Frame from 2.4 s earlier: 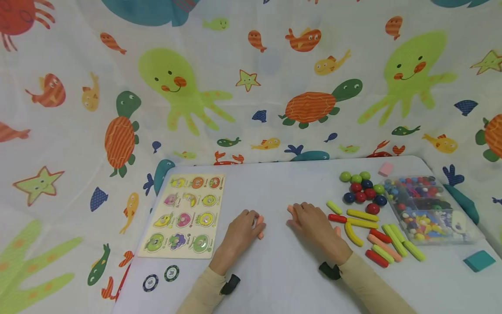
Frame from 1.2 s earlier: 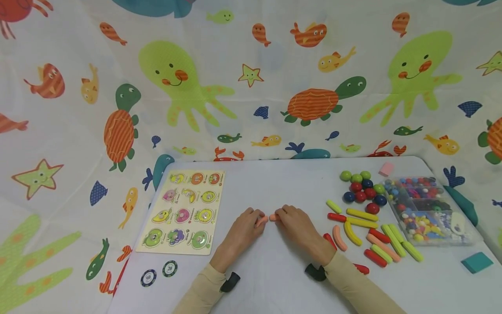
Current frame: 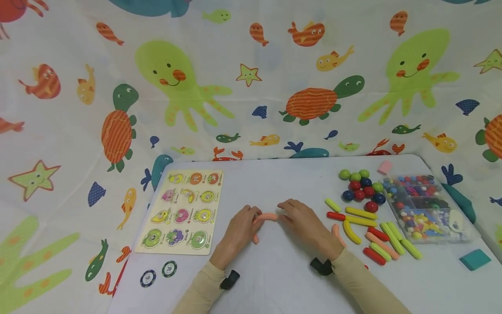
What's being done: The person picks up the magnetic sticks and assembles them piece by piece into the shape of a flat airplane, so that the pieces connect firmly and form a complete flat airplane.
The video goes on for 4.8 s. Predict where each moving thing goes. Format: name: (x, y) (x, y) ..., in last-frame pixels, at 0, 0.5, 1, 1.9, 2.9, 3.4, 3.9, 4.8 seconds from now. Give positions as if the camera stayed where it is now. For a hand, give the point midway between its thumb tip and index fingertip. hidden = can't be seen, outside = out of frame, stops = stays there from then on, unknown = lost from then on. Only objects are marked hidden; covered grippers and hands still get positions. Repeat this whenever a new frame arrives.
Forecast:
pink curved magnetic stick: (267, 215) (257, 210) stops
short red magnetic stick: (335, 215) hidden hidden (335, 214) (326, 204) (313, 200) (286, 201) (270, 208)
left hand: (258, 220) (249, 215) stops
right hand: (275, 215) (298, 206) (321, 208) (330, 217) (322, 210) (310, 207) (283, 205) (267, 211)

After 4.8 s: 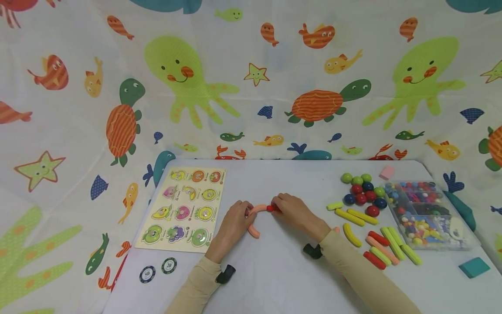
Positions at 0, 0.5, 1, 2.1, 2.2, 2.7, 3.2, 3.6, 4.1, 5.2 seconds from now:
short lime green magnetic stick: (335, 206) (335, 206) (335, 206) (333, 208) (333, 207) (331, 205) (325, 199) (313, 203) (288, 220) (270, 231)
left hand: (250, 213) (250, 213) (248, 209) (255, 231) (255, 232) stops
right hand: (269, 211) (269, 211) (288, 204) (328, 206) (328, 207) (326, 207) (320, 203) (307, 206) (283, 223) (265, 235)

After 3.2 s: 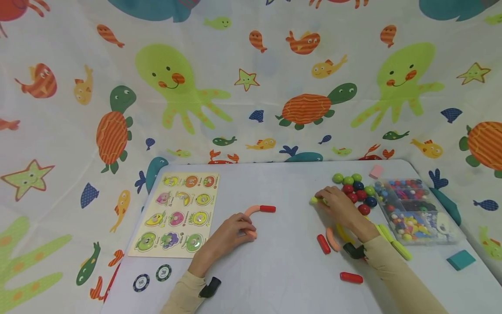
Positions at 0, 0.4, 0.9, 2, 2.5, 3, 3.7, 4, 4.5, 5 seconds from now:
short lime green magnetic stick: (317, 200) (305, 203) (282, 221) (264, 233) stops
left hand: (250, 238) (251, 237) (252, 236) (252, 236) (251, 236) (252, 233) (247, 209) (249, 206) (253, 207) (255, 208)
right hand: (312, 204) (300, 206) (276, 224) (260, 238) (263, 235) (283, 214) (331, 191) (336, 192) (336, 196) (333, 198)

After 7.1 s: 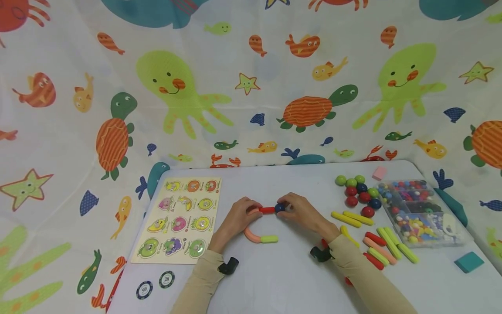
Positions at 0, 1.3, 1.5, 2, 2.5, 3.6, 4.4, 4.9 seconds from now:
red magnetic ball: (368, 212) hidden hidden (369, 211) (368, 211) (352, 203) (300, 225) (287, 235)
left hand: (258, 212) (256, 224) (259, 227) (263, 232) (265, 237) stops
right hand: (273, 210) (338, 198) (354, 200) (367, 208) (364, 211) (352, 205) (296, 227) (282, 237)

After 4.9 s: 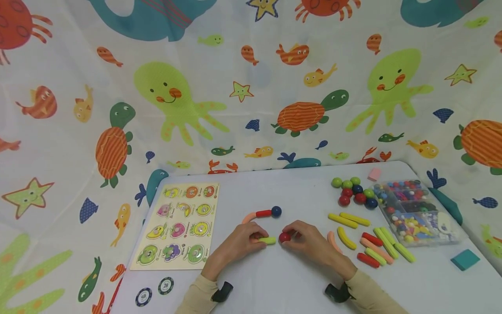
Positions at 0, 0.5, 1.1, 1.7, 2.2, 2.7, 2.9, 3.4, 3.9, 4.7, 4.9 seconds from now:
short red magnetic stick: (327, 249) (327, 249) (327, 249) (327, 249) (327, 249) (326, 248) (326, 247) (323, 244) (319, 238) (287, 203) (284, 198)
left hand: (263, 243) (263, 243) (259, 243) (258, 242) (258, 240) (258, 237) (257, 234) (253, 224) (257, 216) stops
right hand: (280, 239) (275, 240) (271, 240) (275, 237) (308, 225) (321, 242) (320, 247) (315, 248) (311, 242) (281, 206) (277, 200)

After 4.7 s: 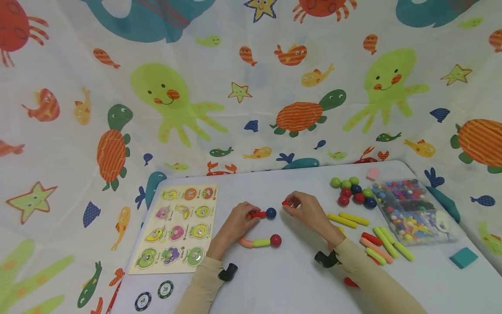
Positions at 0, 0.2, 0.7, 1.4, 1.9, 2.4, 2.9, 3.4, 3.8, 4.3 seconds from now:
short red magnetic stick: (287, 203) (283, 198) (274, 197) (271, 202) stops
red magnetic ball: (343, 201) (343, 201) (343, 201) (343, 201) (343, 201) (347, 201) (352, 202) (356, 202) (354, 204) (340, 197)
left hand: (256, 216) (256, 216) (256, 217) (257, 217) (257, 217) (256, 217) (256, 217) (257, 216) (260, 210) (266, 205)
right hand: (280, 206) (276, 201) (269, 194) (267, 199) (279, 194) (318, 187) (341, 192) (351, 202) (349, 204) (336, 197)

